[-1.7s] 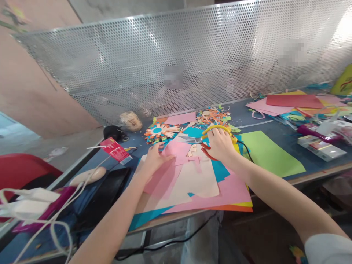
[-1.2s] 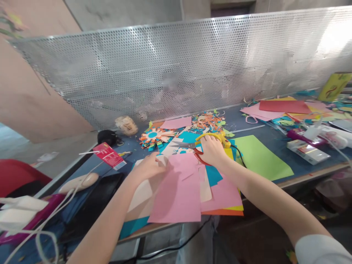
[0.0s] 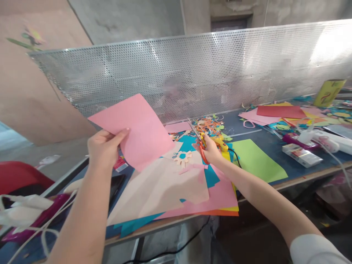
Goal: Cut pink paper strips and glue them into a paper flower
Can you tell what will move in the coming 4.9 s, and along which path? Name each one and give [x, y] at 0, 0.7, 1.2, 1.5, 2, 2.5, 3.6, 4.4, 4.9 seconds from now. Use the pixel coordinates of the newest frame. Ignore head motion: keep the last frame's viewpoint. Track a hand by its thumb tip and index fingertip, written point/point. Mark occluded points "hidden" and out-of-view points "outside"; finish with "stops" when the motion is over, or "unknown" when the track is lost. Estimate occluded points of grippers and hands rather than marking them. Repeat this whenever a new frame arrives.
pink paper sheet: [136, 131] [183, 155] [194, 149] [187, 150] [177, 145] [164, 136] [162, 137] [144, 130] [141, 130]
scissors with red and yellow handles: [200, 142] [204, 141] [216, 133] [211, 134] [203, 143] [204, 144] [203, 147] stops
left hand: [134, 130]/[128, 131] [173, 148]/[169, 147] [160, 148]/[161, 150] [165, 148]/[178, 147] [172, 150]/[173, 147] [160, 144]/[159, 143] [150, 140]/[150, 141] [147, 138]/[149, 141] [145, 138]/[148, 140]
right hand: [193, 146]/[199, 144] [194, 149]/[202, 149] [203, 137]/[210, 138] [199, 141]/[204, 140] [194, 148]/[198, 146] [194, 146]/[198, 145] [194, 152]/[201, 153] [193, 153]/[203, 154] [194, 153]/[202, 156]

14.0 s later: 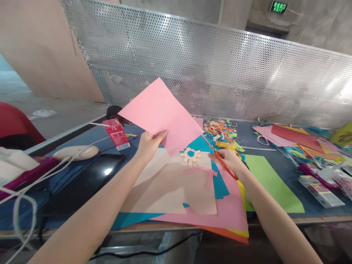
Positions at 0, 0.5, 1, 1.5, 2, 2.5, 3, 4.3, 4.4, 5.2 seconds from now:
pink paper sheet: [161, 116] [162, 115] [162, 116] [165, 117] [165, 118] [167, 119] [171, 121] [171, 123] stops
left hand: [168, 131]/[166, 130] [167, 130]/[166, 130] [166, 129]/[165, 130] [169, 131]/[166, 136] [169, 131]/[167, 135] [170, 131]/[167, 136] [171, 133]/[166, 140] [173, 134]/[172, 132] [173, 134]/[172, 132] [174, 136]/[174, 134]

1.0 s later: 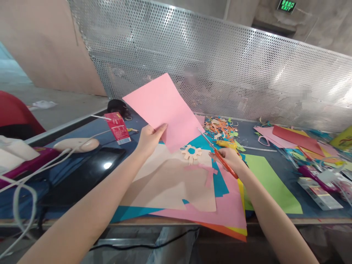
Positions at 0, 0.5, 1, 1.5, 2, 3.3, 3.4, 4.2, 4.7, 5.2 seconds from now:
pink paper sheet: [164, 111] [167, 113] [167, 113] [170, 115] [173, 118] [173, 119] [173, 119] [175, 120] [177, 122] [178, 124]
left hand: [167, 125]/[167, 126] [170, 127]/[167, 132] [171, 127]/[168, 131] [172, 128]/[169, 132] [173, 129]/[168, 136] [175, 130]/[174, 128] [175, 130]/[174, 128] [176, 132]/[175, 131] [177, 133]/[177, 133] [178, 135]/[177, 135]

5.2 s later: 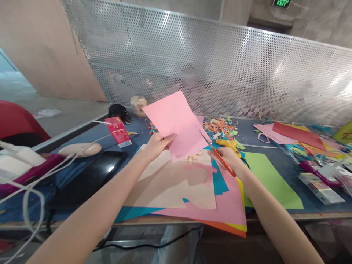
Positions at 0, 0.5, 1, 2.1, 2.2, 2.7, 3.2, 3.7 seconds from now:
pink paper sheet: [177, 125] [178, 125] [178, 126] [180, 128] [180, 128] [182, 130] [183, 131] [185, 133]
left hand: [176, 135]/[176, 135] [177, 136]/[177, 136] [179, 137]/[178, 137] [180, 138]/[179, 137] [180, 139]/[179, 137] [182, 140]/[181, 140] [183, 142]/[183, 142] [185, 142]/[185, 142]

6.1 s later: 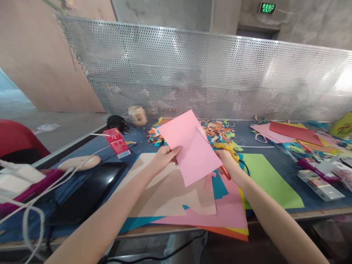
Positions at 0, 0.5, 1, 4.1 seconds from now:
pink paper sheet: [190, 147] [192, 151] [194, 156] [152, 178]
scissors with red and yellow handles: [216, 156] [216, 157] [214, 154] [220, 144]
left hand: [184, 149]/[181, 155] [181, 145]/[181, 153] [183, 147]/[183, 153] [205, 146]/[200, 143]
right hand: [208, 157]/[210, 163] [207, 158]/[209, 162] [208, 158]/[211, 162] [213, 144]/[220, 152]

